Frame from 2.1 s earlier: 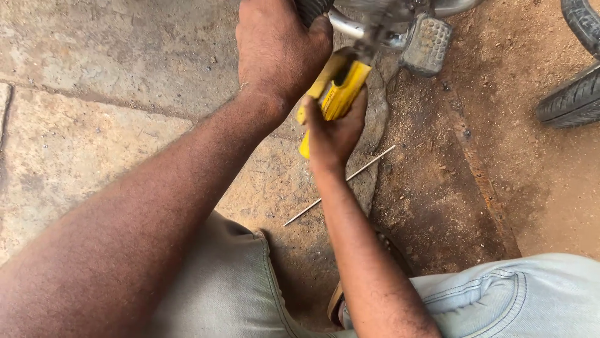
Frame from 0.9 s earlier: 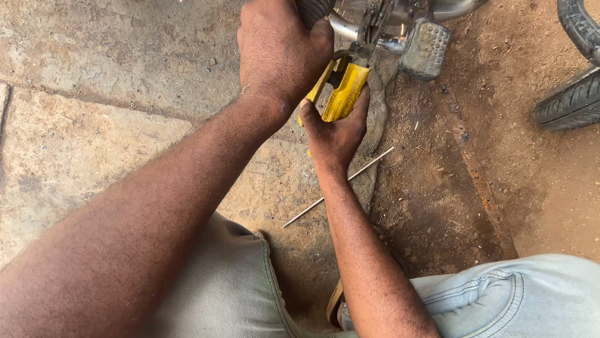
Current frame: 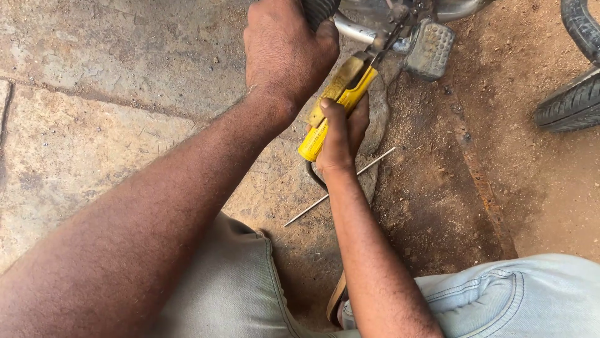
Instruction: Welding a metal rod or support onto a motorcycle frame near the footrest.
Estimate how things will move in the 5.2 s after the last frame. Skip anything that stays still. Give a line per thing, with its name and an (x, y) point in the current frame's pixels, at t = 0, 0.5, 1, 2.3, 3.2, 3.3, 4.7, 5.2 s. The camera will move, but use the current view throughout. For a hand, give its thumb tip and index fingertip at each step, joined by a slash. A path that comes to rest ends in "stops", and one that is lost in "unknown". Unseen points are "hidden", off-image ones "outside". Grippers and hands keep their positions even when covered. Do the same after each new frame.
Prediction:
yellow welding electrode holder: (347, 90) (358, 85) (346, 87) (349, 90) (344, 86) (346, 86) (351, 84) (352, 83)
left hand: (323, 24)/(304, 2) (321, 23)/(308, 7) (317, 31)/(304, 17) (316, 23)/(306, 4) (320, 29)/(308, 7) stops
right hand: (316, 100)/(344, 80) (309, 99)/(368, 76) (305, 102)/(351, 77) (309, 103)/(359, 78) (312, 103)/(345, 75) stops

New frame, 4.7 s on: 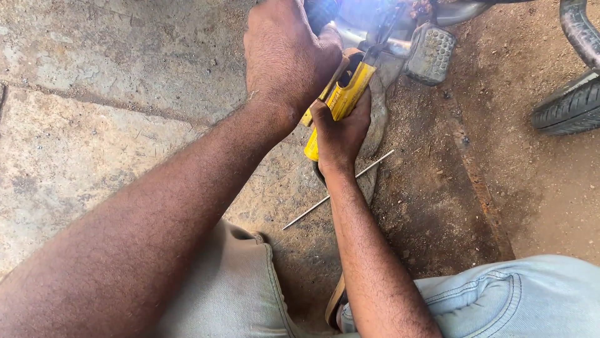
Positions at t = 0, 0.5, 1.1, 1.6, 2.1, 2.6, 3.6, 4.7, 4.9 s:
yellow welding electrode holder: (350, 88) (351, 88) (349, 88) (349, 95) (347, 98) (346, 100) (341, 103) (322, 88) (322, 77)
left hand: (324, 29)/(307, 15) (322, 32)/(306, 14) (320, 31)/(306, 12) (322, 29)/(309, 10) (327, 31)/(304, 10) (322, 18)/(314, 13) (308, 66)/(295, 39) (326, 52)/(273, 30) (327, 48)/(276, 35)
right hand: (314, 101)/(346, 76) (315, 102)/(345, 78) (313, 101)/(341, 79) (313, 107)/(351, 84) (311, 113)/(347, 89) (311, 112)/(352, 88) (307, 124)/(355, 87) (318, 115)/(342, 72) (315, 105)/(342, 56)

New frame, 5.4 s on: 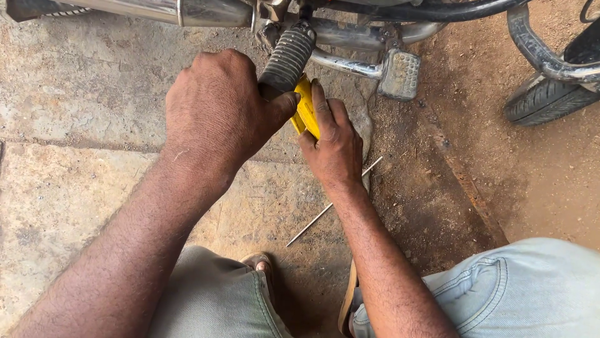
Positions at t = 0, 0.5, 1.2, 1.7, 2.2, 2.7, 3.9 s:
yellow welding electrode holder: (304, 107) (302, 103) (285, 148) (324, 167) (330, 143) (355, 159) (393, 199)
long welding rod: (334, 202) (334, 202) (334, 202) (344, 203) (314, 232) (211, 241) (139, 192)
short welding rod stub: hidden hidden hidden (276, 131) (280, 129) (302, 159) hidden
left hand: (293, 101)/(241, 95) (289, 100)/(239, 101) (274, 114)/(218, 129) (324, 252)/(314, 236) (269, 255)/(266, 246) (190, 260)/(205, 243) (216, 187)/(205, 158)
right hand: (302, 134)/(320, 83) (302, 132)/(319, 77) (303, 154)/(300, 125) (317, 204)/(326, 158) (336, 161)/(346, 149) (368, 175)/(376, 152) (387, 234)/(387, 194)

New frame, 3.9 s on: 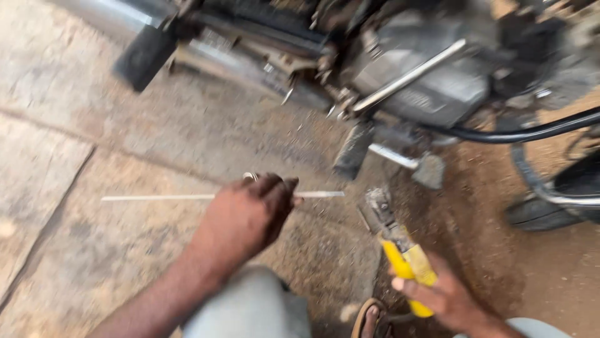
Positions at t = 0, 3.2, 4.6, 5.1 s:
yellow welding electrode holder: (405, 258) (582, 277) hidden (572, 280)
long welding rod: (223, 196) (509, 165) hidden (475, 170)
left hand: (294, 204)/(289, 183) (347, 175)/(322, 169) (348, 177)/(325, 161) (348, 177)/(325, 161)
right hand: (397, 285)/(399, 254) (556, 321)/outside unknown

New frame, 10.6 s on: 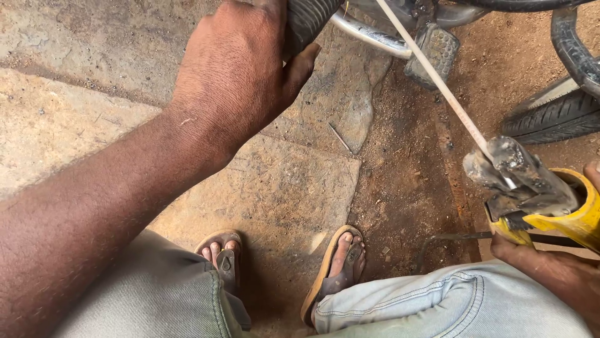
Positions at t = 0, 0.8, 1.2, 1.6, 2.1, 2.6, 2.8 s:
yellow welding electrode holder: hidden hidden (527, 195) (558, 181) (510, 201) (524, 203) (522, 203)
long welding rod: hidden hidden (409, 69) (461, 47) (390, 76) (405, 73) (404, 73)
left hand: (309, 51)/(268, 5) (308, 54)/(269, 22) (306, 57)/(267, 33) (306, 57)/(265, 31) (304, 57)/(265, 31) (307, 55)/(267, 27) (307, 56)/(269, 26)

